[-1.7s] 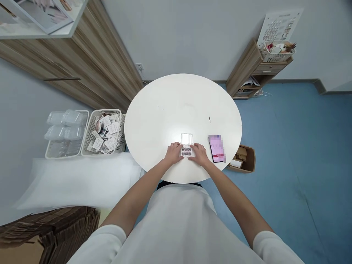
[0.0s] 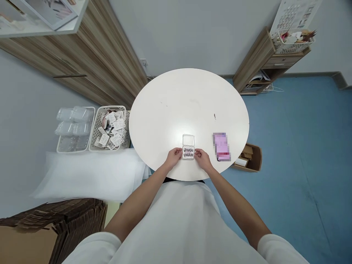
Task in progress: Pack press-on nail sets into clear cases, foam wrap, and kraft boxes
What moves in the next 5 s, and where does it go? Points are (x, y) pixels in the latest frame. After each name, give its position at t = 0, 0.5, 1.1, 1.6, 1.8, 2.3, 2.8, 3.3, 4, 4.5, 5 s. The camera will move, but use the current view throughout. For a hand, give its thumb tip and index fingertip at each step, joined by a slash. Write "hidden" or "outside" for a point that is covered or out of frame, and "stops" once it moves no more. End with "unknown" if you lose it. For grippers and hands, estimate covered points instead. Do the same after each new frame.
clear plastic case of press-on nails: (188, 153) (179, 154) (174, 160) (176, 156) (179, 154) (187, 154) (186, 155) (164, 152) (143, 141) (142, 135) (141, 132)
left hand: (183, 153)/(183, 151) (171, 154)/(172, 152) (165, 159)/(167, 156) (164, 152)/(169, 152) (169, 158)/(171, 152) (180, 160)/(179, 152) (183, 163)/(183, 161) (158, 158)/(160, 156) (138, 148)/(136, 136) (138, 140)/(136, 129) (138, 141)/(132, 131)
right hand: (195, 156)/(194, 151) (190, 149)/(188, 148) (183, 151)/(183, 147) (185, 154)/(183, 149) (186, 153)/(186, 147) (194, 160)/(196, 154) (193, 159)/(196, 154) (169, 160)/(164, 149) (146, 148)/(142, 137) (146, 139)/(141, 131) (147, 140)/(143, 132)

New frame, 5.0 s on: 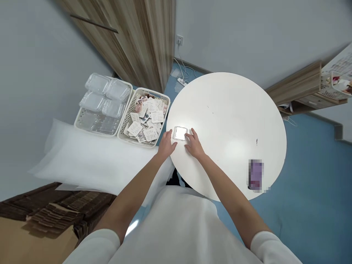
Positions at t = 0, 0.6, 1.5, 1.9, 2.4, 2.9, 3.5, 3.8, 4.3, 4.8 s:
white foam wrap sheet: (102, 160) (102, 160) (116, 165) (112, 171) (147, 161) (214, 166) (221, 152) (218, 152) (219, 153) (220, 156)
left hand: (176, 143)/(173, 130) (159, 188)/(154, 181) (142, 189)/(131, 178) (130, 198)/(117, 193) (156, 182)/(143, 173) (208, 170)/(212, 159) (214, 168)/(212, 155) (215, 176)/(212, 160) unknown
right hand: (186, 146)/(185, 135) (178, 174)/(171, 171) (140, 172)/(141, 163) (133, 179)/(123, 170) (191, 176)/(185, 168) (235, 189)/(236, 178) (232, 178)/(231, 168) (225, 178)/(227, 162) (228, 179)/(230, 163) (209, 155)/(207, 148)

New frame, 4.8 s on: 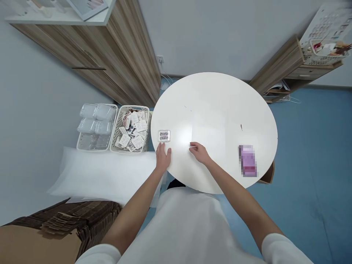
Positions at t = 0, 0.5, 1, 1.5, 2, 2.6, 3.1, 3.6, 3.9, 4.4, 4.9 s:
clear plastic case of press-on nails: (164, 136) (165, 137) (172, 138) (202, 155) (208, 165) (208, 167) (208, 167) (208, 167) (208, 167) (207, 168) hidden
left hand: (169, 150)/(165, 143) (157, 136)/(158, 133) (165, 140)/(165, 136) (196, 157)/(195, 153) (203, 169)/(203, 165) (200, 186)/(201, 181) (200, 180)/(201, 181) (200, 173)/(200, 171) (205, 184)/(210, 178) (204, 182)/(205, 173) (206, 184)/(207, 178)
right hand: (191, 149)/(190, 144) (169, 142)/(170, 135) (178, 142)/(175, 136) (211, 158)/(210, 154) (218, 169)/(216, 165) (218, 187)/(218, 183) (221, 182)/(220, 184) (219, 174)/(218, 176) (218, 172)/(217, 172) (211, 183)/(211, 174) (213, 185)/(212, 180)

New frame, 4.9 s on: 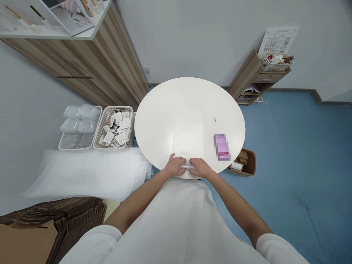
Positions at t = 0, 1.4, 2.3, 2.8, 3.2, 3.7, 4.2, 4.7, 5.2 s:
left hand: (184, 169)/(185, 164) (185, 163)/(186, 153) (183, 155)/(184, 153) (171, 148)/(171, 144) (185, 161)/(188, 148) (182, 168)/(185, 160) (175, 151)/(176, 148) (179, 157)/(183, 146) (183, 155)/(186, 148)
right hand: (190, 169)/(190, 166) (189, 164)/(188, 157) (189, 154)/(189, 153) (203, 148)/(204, 144) (190, 160)/(187, 150) (188, 168)/(187, 161) (190, 151)/(191, 147) (200, 149)/(205, 143) (193, 154)/(200, 150)

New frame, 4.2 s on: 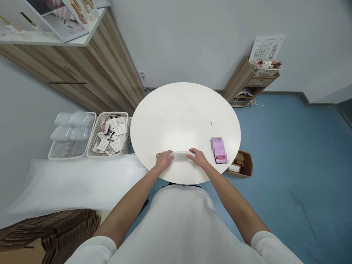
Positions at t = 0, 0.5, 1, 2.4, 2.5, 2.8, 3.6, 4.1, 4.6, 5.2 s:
left hand: (173, 156)/(173, 153) (177, 162)/(181, 151) (181, 160)/(183, 153) (185, 176)/(190, 165) (184, 177)/(189, 166) unknown
right hand: (188, 156)/(189, 151) (198, 153)/(203, 147) (191, 159)/(198, 154) (189, 159)/(187, 158) (189, 162)/(188, 157) (188, 166)/(186, 156) (183, 166)/(183, 156) (183, 166)/(183, 156) (187, 159)/(184, 156) (188, 158)/(188, 154)

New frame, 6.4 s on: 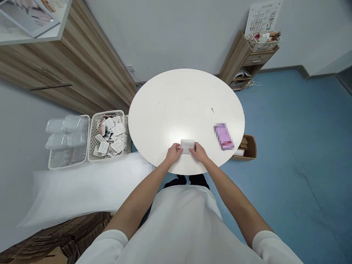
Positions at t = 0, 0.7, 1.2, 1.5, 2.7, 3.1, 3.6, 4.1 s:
white foam wrap sheet: (188, 147) (188, 146) (185, 146) (172, 142) (143, 128) stops
left hand: (182, 150)/(181, 147) (181, 149)/(177, 146) (182, 157)/(178, 148) (172, 154)/(166, 145) (146, 142)/(140, 137) (154, 158)/(152, 154) (133, 217)/(129, 209) outside
right hand: (191, 149)/(192, 145) (197, 150)/(197, 148) (192, 147)/(189, 144) (179, 146)/(174, 140) (156, 136)/(156, 131) (175, 151)/(174, 149) (146, 193)/(142, 195) outside

